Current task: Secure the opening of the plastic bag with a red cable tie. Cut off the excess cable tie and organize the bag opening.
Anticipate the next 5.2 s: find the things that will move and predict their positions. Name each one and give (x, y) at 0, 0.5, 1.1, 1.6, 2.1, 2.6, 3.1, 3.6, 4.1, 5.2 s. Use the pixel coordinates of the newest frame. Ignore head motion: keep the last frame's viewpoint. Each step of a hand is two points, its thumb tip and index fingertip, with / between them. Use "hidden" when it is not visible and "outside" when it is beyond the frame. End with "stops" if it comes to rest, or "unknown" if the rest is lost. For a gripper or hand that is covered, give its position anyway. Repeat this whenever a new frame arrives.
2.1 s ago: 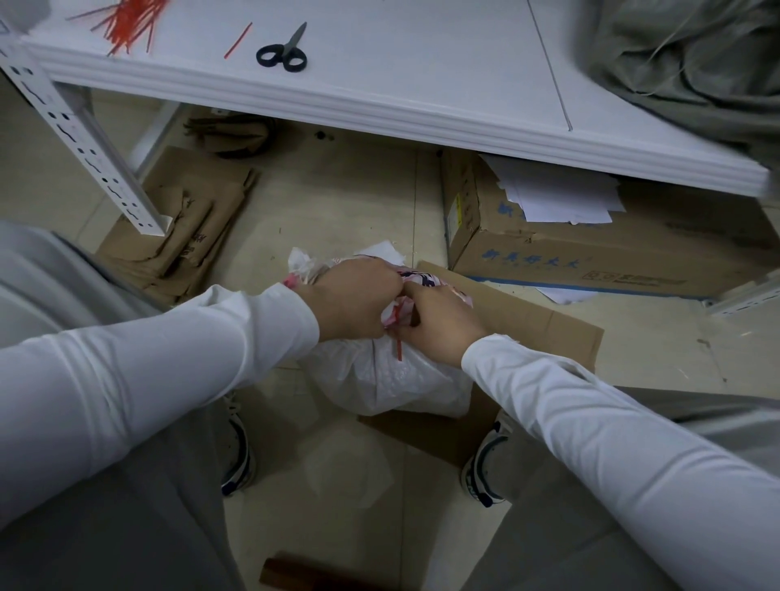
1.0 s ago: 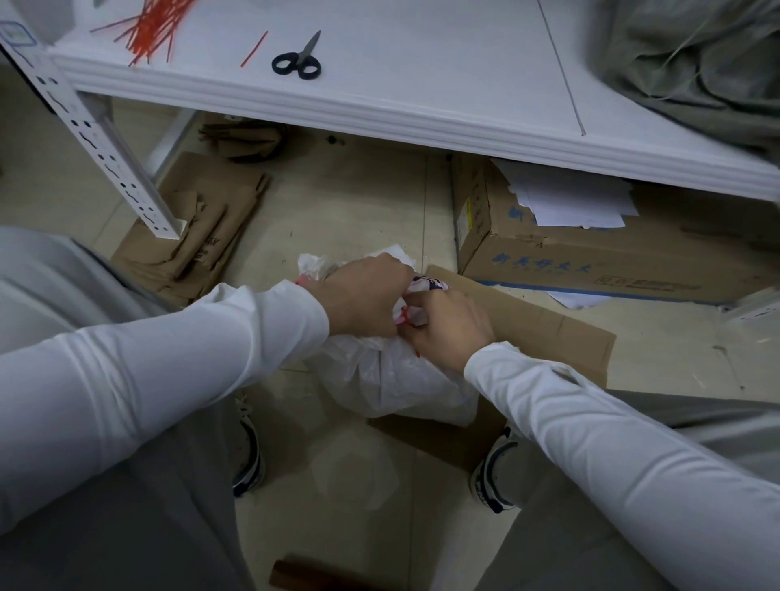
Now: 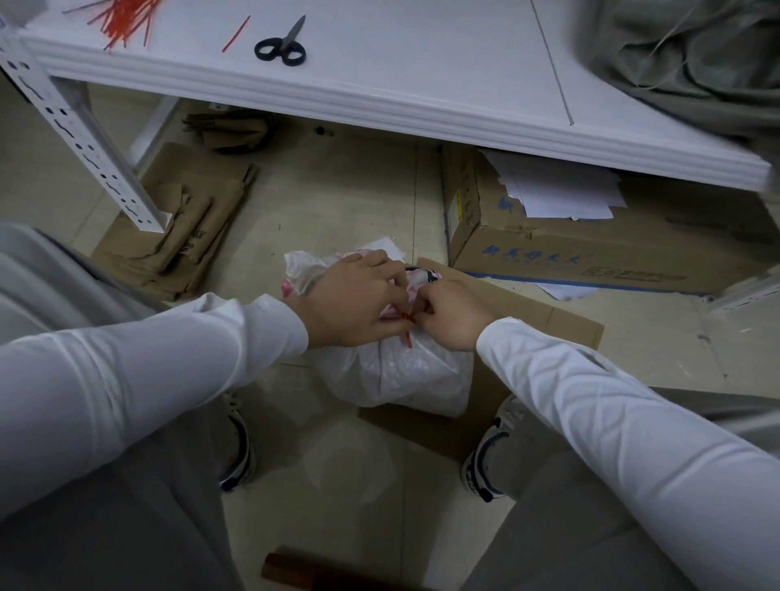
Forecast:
white plastic bag: (388, 355) (390, 355) (390, 349) (389, 349) (385, 349) (386, 341) (395, 339) (387, 330) stops
red cable tie: (406, 322) (406, 326) (402, 312) (397, 316) (394, 320) (385, 302) (392, 309) stops
black-handled scissors: (284, 46) (284, 46) (284, 46) (284, 46) (284, 46) (284, 46) (284, 46) (284, 46) (284, 46) (330, 59)
left hand: (415, 322)/(405, 310) (415, 326)/(403, 315) (408, 309)/(407, 298) (406, 315)/(406, 299) (400, 317)/(403, 304) (396, 299)/(401, 284) (413, 289)/(397, 284) (414, 273)/(406, 268) (356, 153)/(357, 138) (302, 66)/(320, 60)
right hand: (418, 310)/(419, 322) (406, 304)/(402, 321) (412, 283)/(413, 309) (402, 308)/(405, 322) (398, 302)/(405, 326) (405, 282)/(401, 303) (433, 239)/(424, 254) (433, 181)/(430, 215) (369, 123)/(379, 113) (372, 123)/(369, 117)

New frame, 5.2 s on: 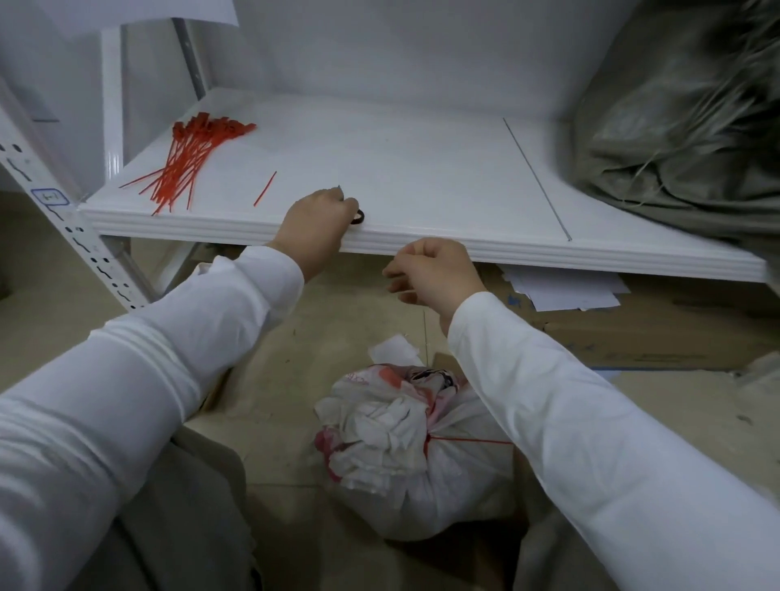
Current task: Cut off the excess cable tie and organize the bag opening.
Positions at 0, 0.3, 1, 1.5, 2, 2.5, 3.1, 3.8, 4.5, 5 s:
red cable tie: (429, 439) (429, 439) (429, 439) (429, 439) (413, 443) (395, 411) (409, 416) (417, 419) (421, 414) (423, 412)
black-handled scissors: (349, 210) (440, 240) (493, 315) (530, 367) (526, 373) (497, 416) (457, 446) (440, 453) (431, 437) (431, 436)
left hand: (325, 217)/(340, 210) (406, 257)/(433, 256) (506, 382)/(502, 389) (511, 455)/(503, 420) (450, 407)/(436, 406) (413, 379)/(403, 388) (429, 379)/(422, 383) (452, 390)/(446, 394) (463, 393)/(454, 395) (464, 389)/(453, 390)
right hand: (394, 270)/(391, 267) (448, 272)/(443, 284) (496, 358)/(515, 375) (500, 375)/(510, 380) (501, 404)/(509, 399) (492, 444)/(522, 442) (445, 457)/(494, 468) (411, 449)/(435, 481) (410, 437)/(434, 465) (406, 425)/(431, 462)

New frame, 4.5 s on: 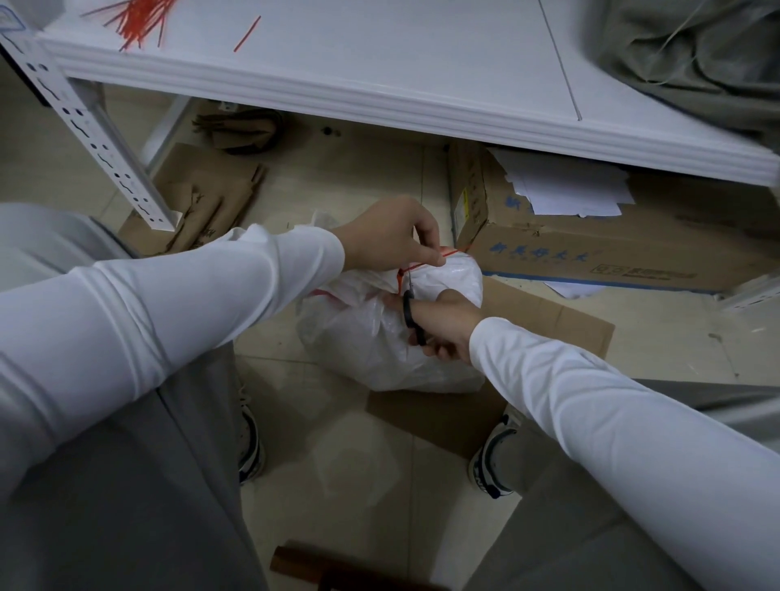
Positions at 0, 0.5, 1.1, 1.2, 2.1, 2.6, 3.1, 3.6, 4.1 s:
black-handled scissors: (408, 297) (408, 296) (416, 302) (416, 304) (421, 323) (416, 322) (414, 301) stops
left hand: (443, 258)/(435, 259) (445, 255)/(435, 257) (436, 276)/(437, 274) (434, 268)/(433, 266) (420, 247)/(419, 247) (431, 250)/(428, 248) (442, 267)/(433, 264) stops
right hand: (389, 298)/(410, 326) (386, 286)/(408, 323) (390, 298)/(406, 325) (393, 303)/(409, 329) (398, 324)/(424, 354) (395, 319)/(416, 357) (389, 295)/(404, 333) (390, 287)/(401, 323) (400, 297)/(404, 330)

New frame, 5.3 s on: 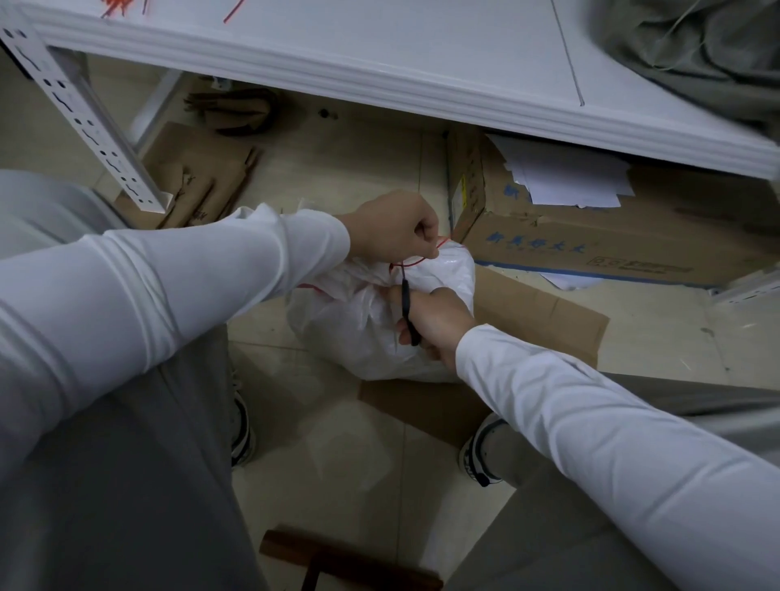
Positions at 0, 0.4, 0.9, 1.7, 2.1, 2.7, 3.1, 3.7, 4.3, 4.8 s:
white plastic bag: (374, 313) (374, 313) (374, 313) (374, 313) (374, 313) (374, 313) (374, 313) (374, 313) (374, 313) (395, 318)
red cable tie: (392, 266) (390, 273) (390, 307) (390, 307) (390, 307) (390, 307) (390, 307) (390, 307) (390, 307) (391, 290)
black-handled scissors: (406, 290) (409, 295) (438, 228) (340, 38) (322, 20) (308, 2) (307, 16) (275, 14) (268, 12) (268, 12)
red cable tie tail piece: hidden (416, 222) (416, 148) (279, 8) outside outside stops
left hand: (436, 249)/(424, 251) (421, 221)/(414, 223) (415, 158)/(413, 169) (272, 52)/(275, 53) (244, 9)/(242, 12) outside (302, 23)/(287, 20) (260, 22)/(255, 27) (340, 54)/(329, 53) (386, 299)/(364, 244)
right hand: (394, 283)/(397, 320) (387, 290)/(403, 320) (404, 237)/(417, 261) (304, 56)/(329, 92) (295, 35)/(314, 62) (296, 32)/(304, 47) (312, 46)/(293, 43) (335, 50)/(315, 40) (344, 121)/(344, 105) (435, 234)/(418, 216)

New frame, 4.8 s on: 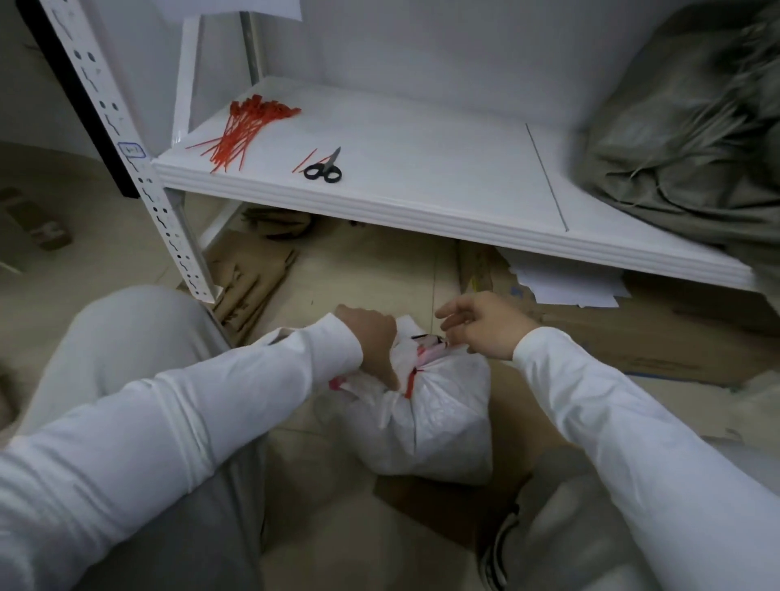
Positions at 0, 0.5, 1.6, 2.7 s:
white plastic bag: (412, 406) (419, 409) (403, 397) (454, 334)
red cable tie: (411, 379) (415, 381) (397, 350) (453, 275)
left hand: (408, 387)/(388, 338) (407, 337)/(410, 332) (379, 314)/(403, 305) (426, 249)/(443, 197)
right hand: (449, 332)/(435, 316) (424, 369)/(423, 342) (415, 382)/(427, 333) (495, 275)/(494, 254)

